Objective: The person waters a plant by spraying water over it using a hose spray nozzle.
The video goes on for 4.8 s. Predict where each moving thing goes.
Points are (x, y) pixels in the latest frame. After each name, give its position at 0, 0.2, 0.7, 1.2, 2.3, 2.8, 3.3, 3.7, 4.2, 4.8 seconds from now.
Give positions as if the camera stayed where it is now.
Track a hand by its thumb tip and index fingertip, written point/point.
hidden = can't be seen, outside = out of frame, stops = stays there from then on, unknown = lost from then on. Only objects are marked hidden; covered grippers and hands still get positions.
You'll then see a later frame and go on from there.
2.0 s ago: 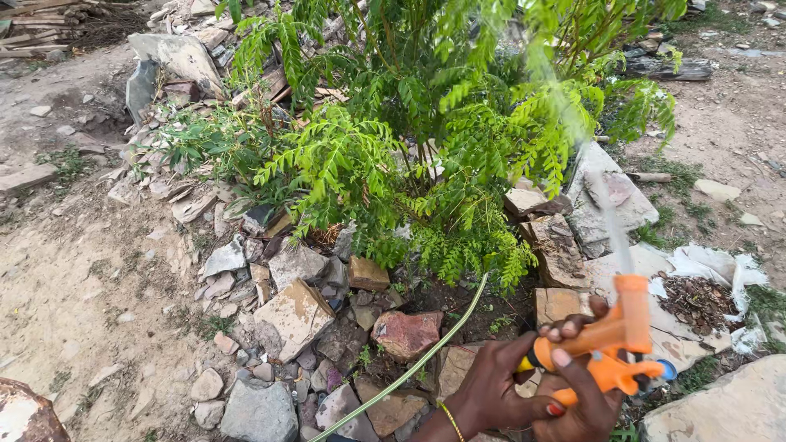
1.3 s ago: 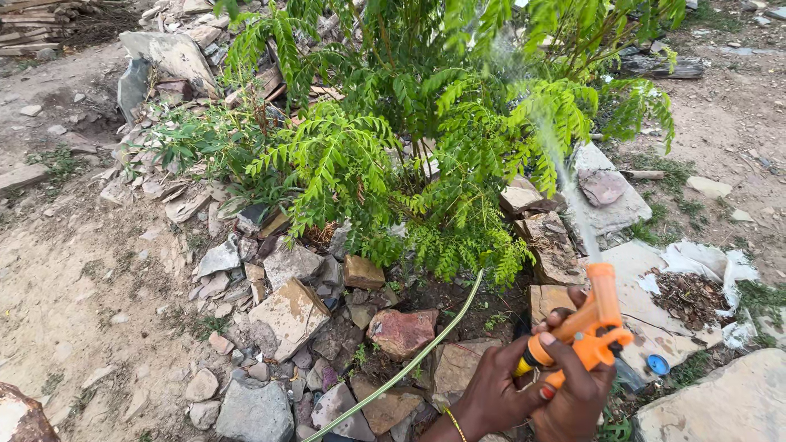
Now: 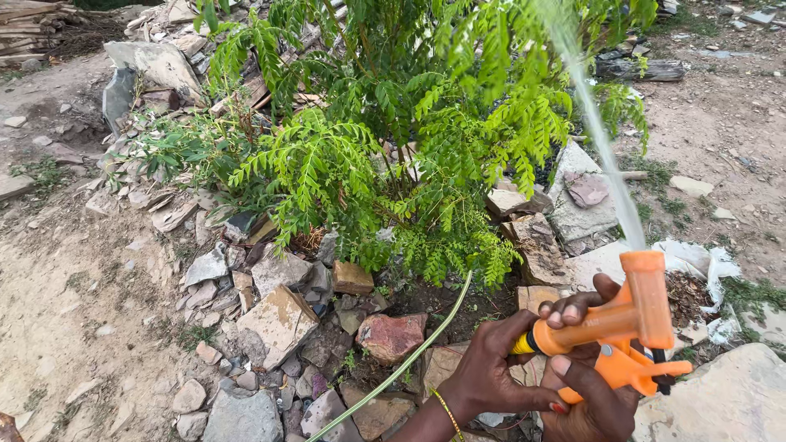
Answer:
orange hose spray nozzle: (620, 327) (622, 326) (673, 352) (638, 340) (623, 331) (461, 306) (391, 316) (374, 311) (348, 305) (323, 294)
left hand: (566, 409)/(547, 335) (569, 409)/(548, 339) (593, 419)/(578, 351) (587, 409)/(583, 359) (562, 400)/(561, 341) (424, 388)/(435, 332) (332, 395)/(375, 342) (310, 394)/(365, 352) (293, 384)/(355, 345) (287, 349)/(323, 323)
right hand: (560, 366)/(604, 281) (561, 365)/(602, 284) (599, 372)/(661, 317) (589, 359)/(629, 306) (558, 352)/(626, 291) (407, 341)/(446, 277) (323, 350)/(376, 282) (310, 348)/(360, 279) (287, 356)/(337, 273) (234, 331)/(277, 268)

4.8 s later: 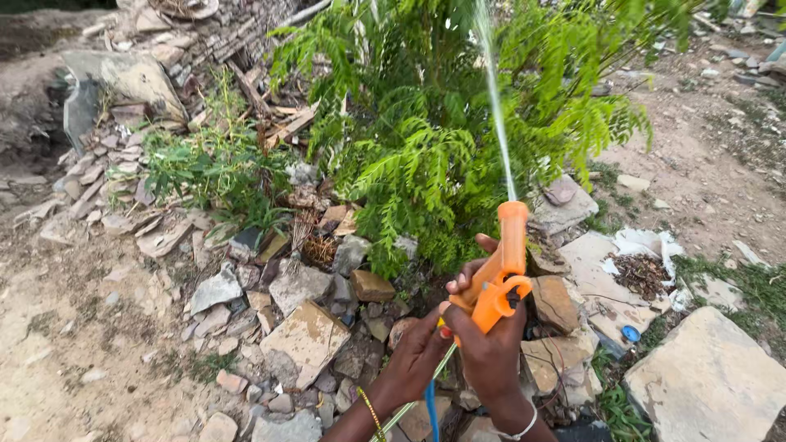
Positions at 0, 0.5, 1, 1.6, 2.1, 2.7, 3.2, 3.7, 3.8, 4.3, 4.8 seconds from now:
orange hose spray nozzle: (500, 270) (401, 296) (367, 312) (348, 290) (352, 281) (359, 262) (371, 244) (378, 255) (378, 257) (357, 287) (345, 282)
left hand: (450, 329)/(460, 305) (365, 358)/(390, 359) (348, 359)/(362, 364) (339, 354)/(356, 344) (331, 329)/(351, 309) (344, 306)/(358, 282) (361, 297)/(373, 311) (365, 306)/(376, 316) (365, 306)/(377, 314) (347, 326)/(365, 310) (333, 339)/(353, 325)
right hand: (446, 308)/(484, 245) (345, 337)/(380, 272) (311, 340)/(344, 280) (288, 319)/(327, 263) (305, 304)/(342, 260) (327, 304)/(363, 259) unknown

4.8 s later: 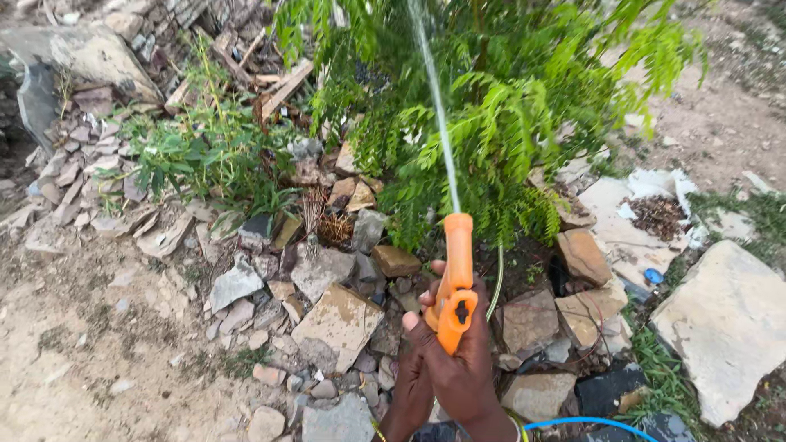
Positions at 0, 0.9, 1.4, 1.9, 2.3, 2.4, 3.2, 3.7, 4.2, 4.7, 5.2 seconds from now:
orange hose spray nozzle: (456, 285) (430, 290) (436, 285) (445, 289) (435, 299) (435, 303) (483, 268) (493, 274) (515, 274) (499, 292) (514, 285)
left hand: (439, 347)/(453, 326) (425, 347)/(435, 327) (431, 347)/(440, 324) (439, 353)/(450, 337) (435, 365)/(436, 335) (431, 373)/(434, 342) (468, 353)/(479, 344) (472, 353)/(483, 344) (486, 356)/(498, 343) (481, 355)/(491, 344) (477, 350)/(488, 336)
right hand: (409, 319)/(441, 267) (384, 317)/(416, 269) (388, 313)/(427, 267) (402, 314)/(434, 272) (400, 327)/(427, 284) (400, 330)/(426, 286) (438, 307)/(471, 254) (447, 306)/(481, 255) (474, 298)/(507, 255) (453, 323)/(490, 269) (467, 316)/(499, 269)

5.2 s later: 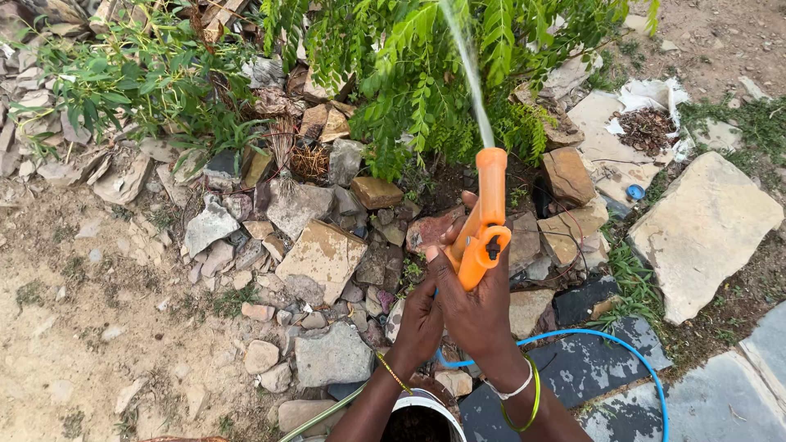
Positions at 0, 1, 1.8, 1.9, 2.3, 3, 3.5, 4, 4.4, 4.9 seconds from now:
orange hose spray nozzle: (485, 221) (372, 172) (438, 173) (454, 179) (451, 187) (453, 193) (430, 199) (405, 199) (411, 195) (430, 199)
left hand: (448, 288)/(460, 273) (406, 269)/(389, 241) (422, 273)/(436, 285) (425, 275)/(440, 281) (427, 279)/(442, 276) (435, 280)/(447, 281) (427, 279)/(437, 274) (431, 281)/(428, 260) (426, 279)/(429, 255) (432, 278)/(437, 254)
right hand: (433, 257)/(467, 205) (313, 222)/(376, 153) (381, 203)/(432, 163) (398, 208)/(445, 172) (397, 220)/(446, 173) (396, 227)/(449, 176) (377, 241)/(427, 184) (363, 245)/(400, 181) (374, 242)/(407, 177) (388, 240)/(433, 182)

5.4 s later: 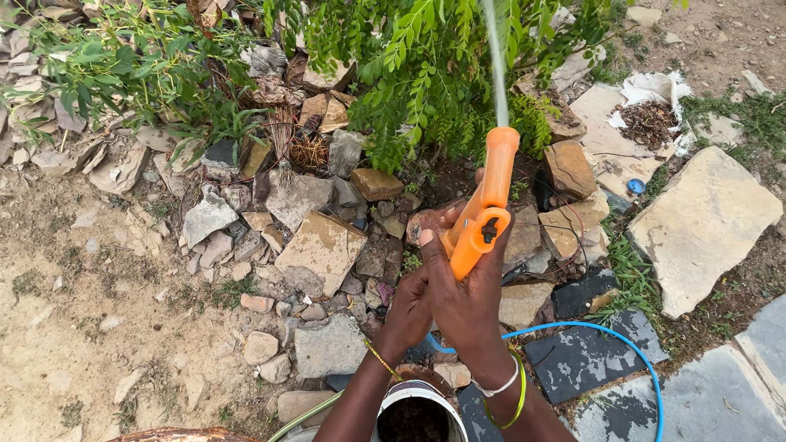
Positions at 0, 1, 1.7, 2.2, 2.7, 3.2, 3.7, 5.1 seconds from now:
orange hose spray nozzle: (486, 206) (487, 212) (495, 218) (443, 210) (529, 232) (551, 233) (582, 252) (557, 244)
left hand: (443, 280)/(456, 274) (443, 280)/(454, 282) (448, 284)/(464, 283) (444, 287)/(449, 274) (465, 290)/(477, 286) (477, 295)/(484, 279) (490, 299)/(494, 281) (490, 302)/(486, 308)
right hand: (427, 238)/(479, 187) (425, 239)/(480, 188) (428, 247)/(483, 197) (392, 256)/(441, 193) (459, 252)/(513, 210) (497, 248)/(538, 216) (521, 261)/(568, 229) (514, 274)/(551, 220)

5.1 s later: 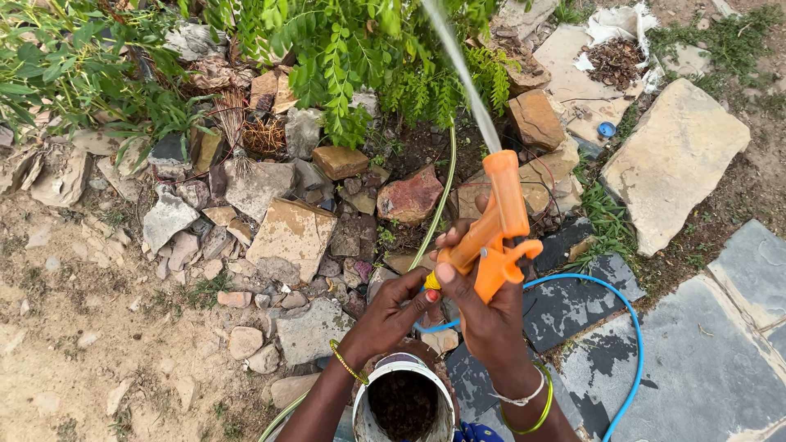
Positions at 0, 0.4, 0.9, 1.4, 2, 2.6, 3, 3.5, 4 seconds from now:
orange hose spray nozzle: (497, 227) (472, 215) (435, 208) (344, 198) (314, 194) (310, 196) (302, 207) (344, 231) (366, 253)
left hand: (438, 294)/(438, 298) (435, 299)/(450, 286) (412, 285)/(421, 266) (399, 289)/(399, 263) (384, 282)/(373, 251) (398, 286)/(371, 250) (376, 282)/(361, 253) (385, 289)/(378, 263) (399, 304)/(393, 276)
right hand: (444, 271)/(482, 205) (430, 254)/(457, 199) (390, 249)/(416, 211) (299, 250)/(338, 179) (272, 246)/(305, 176) (265, 242)/(300, 176) (253, 261)/(282, 191) (294, 290)/(333, 230) (324, 316)/(362, 259)

